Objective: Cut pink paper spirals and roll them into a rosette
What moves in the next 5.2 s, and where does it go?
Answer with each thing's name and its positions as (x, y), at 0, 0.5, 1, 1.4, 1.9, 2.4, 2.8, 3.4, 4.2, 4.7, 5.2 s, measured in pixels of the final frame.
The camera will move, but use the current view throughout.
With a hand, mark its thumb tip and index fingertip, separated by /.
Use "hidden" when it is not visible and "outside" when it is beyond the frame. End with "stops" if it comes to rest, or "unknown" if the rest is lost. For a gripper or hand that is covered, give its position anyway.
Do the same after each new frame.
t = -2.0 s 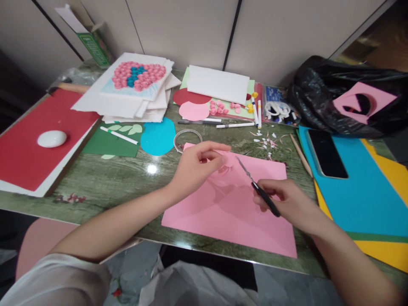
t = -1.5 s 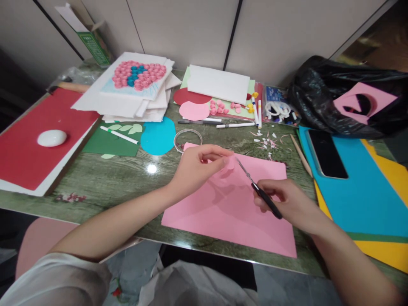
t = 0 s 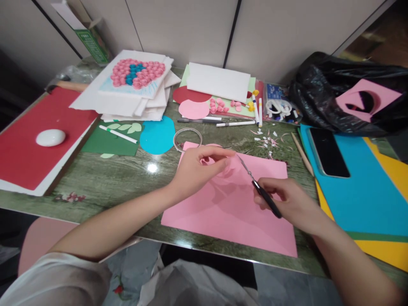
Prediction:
black-handled scissors: (256, 184) (256, 184) (256, 185) (256, 186) (257, 185) (274, 172) (303, 144) (351, 116) (294, 161) (285, 173) (285, 173)
pink paper spiral: (227, 166) (226, 166) (226, 167) (226, 166) (225, 164) (228, 167) (224, 168) (231, 167) (218, 176) (222, 174) (226, 173)
left hand: (228, 161)/(234, 156) (227, 159)/(235, 155) (224, 161)/(236, 157) (224, 161)/(235, 157) (223, 159)/(233, 150) (223, 160)/(232, 156) (226, 164)/(233, 160) (231, 163)/(235, 158) (213, 181)/(209, 174) (217, 177)/(209, 173) (218, 180)/(214, 177)
right hand: (249, 199)/(263, 205) (249, 198)/(265, 205) (250, 200)/(264, 206) (250, 199)/(265, 207) (251, 197)/(270, 206) (266, 182)/(282, 195) (305, 143)/(298, 159) (359, 114)/(346, 138) (291, 171)/(295, 169) (278, 186)/(274, 180) (240, 179)/(237, 179)

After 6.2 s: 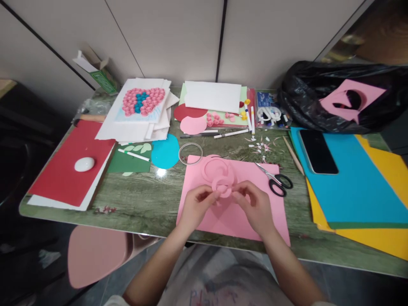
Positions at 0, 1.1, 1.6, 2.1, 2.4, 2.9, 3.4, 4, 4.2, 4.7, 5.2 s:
left hand: (220, 193)/(218, 199) (218, 192)/(219, 203) (223, 193)/(221, 200) (217, 188)/(216, 189) (218, 184)/(217, 179) (219, 186)/(218, 181) (225, 195)/(222, 188) (215, 188)/(222, 189) (210, 186)/(218, 191) (225, 192)/(217, 175) (223, 191)/(215, 175)
right hand: (233, 193)/(233, 195) (234, 201)/(226, 200) (228, 196)/(228, 188) (239, 191)/(241, 189) (236, 196)/(237, 195) (241, 202)/(233, 200) (233, 192)/(235, 190) (237, 199)/(226, 190) (240, 191)/(237, 183) (233, 192)/(234, 178) (234, 193)/(234, 186)

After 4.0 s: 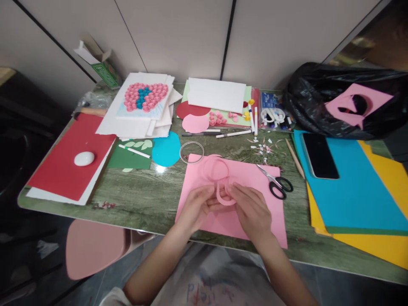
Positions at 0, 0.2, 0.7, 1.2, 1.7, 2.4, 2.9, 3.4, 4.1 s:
pink paper spiral: (224, 190) (230, 187) (227, 187) (225, 188) (231, 188) (226, 198) (228, 198) (227, 196) (226, 193)
left hand: (215, 188)/(222, 189) (210, 186)/(218, 191) (225, 192)/(217, 175) (223, 191)/(215, 175) (220, 192)/(217, 188) (222, 193)/(224, 188) (224, 195)/(227, 190) (228, 196)/(229, 191) (213, 185)/(223, 188)
right hand: (237, 200)/(226, 191) (239, 192)/(237, 184) (233, 193)/(234, 179) (234, 194)/(234, 186) (244, 192)/(244, 190) (244, 201)/(238, 195) (242, 193)/(242, 189) (241, 208)/(231, 209) (235, 213)/(220, 205)

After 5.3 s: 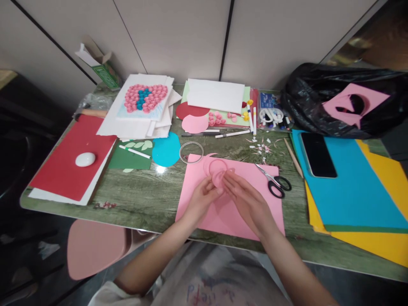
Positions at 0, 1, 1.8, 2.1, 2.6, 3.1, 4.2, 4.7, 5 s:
pink paper spiral: (219, 177) (216, 163) (226, 176) stops
thin tape roll: (191, 153) (191, 153) (191, 153) (191, 153) (191, 153) (191, 151) (207, 181) stops
left hand: (225, 190)/(224, 177) (214, 166)/(212, 154) (213, 201)/(213, 176) (214, 212)/(216, 184) (207, 204)/(219, 182) (194, 173)/(198, 162) (213, 199)/(216, 190) stops
right hand: (233, 187)/(228, 174) (228, 159)/(224, 149) (240, 196)/(238, 178) (238, 197)/(239, 177) (240, 192)/(239, 174) (228, 196)/(224, 178) (226, 192)/(219, 183) (224, 194)/(225, 195) (227, 192)/(223, 187)

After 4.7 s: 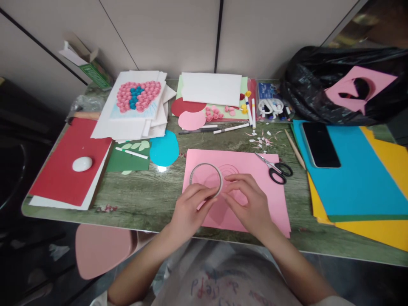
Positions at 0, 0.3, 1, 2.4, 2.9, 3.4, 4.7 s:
thin tape roll: (206, 180) (205, 179) (203, 178) (207, 177) (190, 172) (182, 170) (182, 170)
small white tape piece: hidden hidden hidden hidden (244, 172) (229, 175) (226, 174)
left hand: (214, 199)/(219, 190) (214, 198)/(219, 189) (213, 195)/(218, 186) (213, 196)/(221, 187) (199, 188)/(204, 181) (210, 194)/(217, 186) (218, 189)/(227, 182)
right hand: (225, 192)/(226, 193) (228, 190)/(223, 185) (228, 189)/(221, 184) (226, 189)/(227, 191) (250, 174)/(246, 173) (236, 172)/(229, 175) (238, 175)/(227, 175)

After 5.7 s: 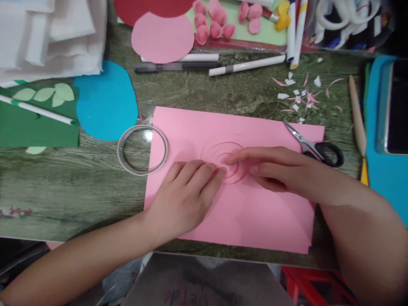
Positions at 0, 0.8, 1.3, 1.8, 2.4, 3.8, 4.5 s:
left hand: (207, 185)/(223, 171) (207, 184)/(223, 171) (207, 184)/(224, 170) (210, 183)/(225, 170) (208, 184)/(227, 169) (211, 184)/(226, 169) (217, 183)/(227, 169)
right hand: (248, 166)/(225, 164) (255, 168)/(228, 164) (256, 167)/(227, 164) (251, 171)/(225, 165) (245, 157)/(235, 131) (260, 145)/(252, 126) (265, 138)/(258, 128)

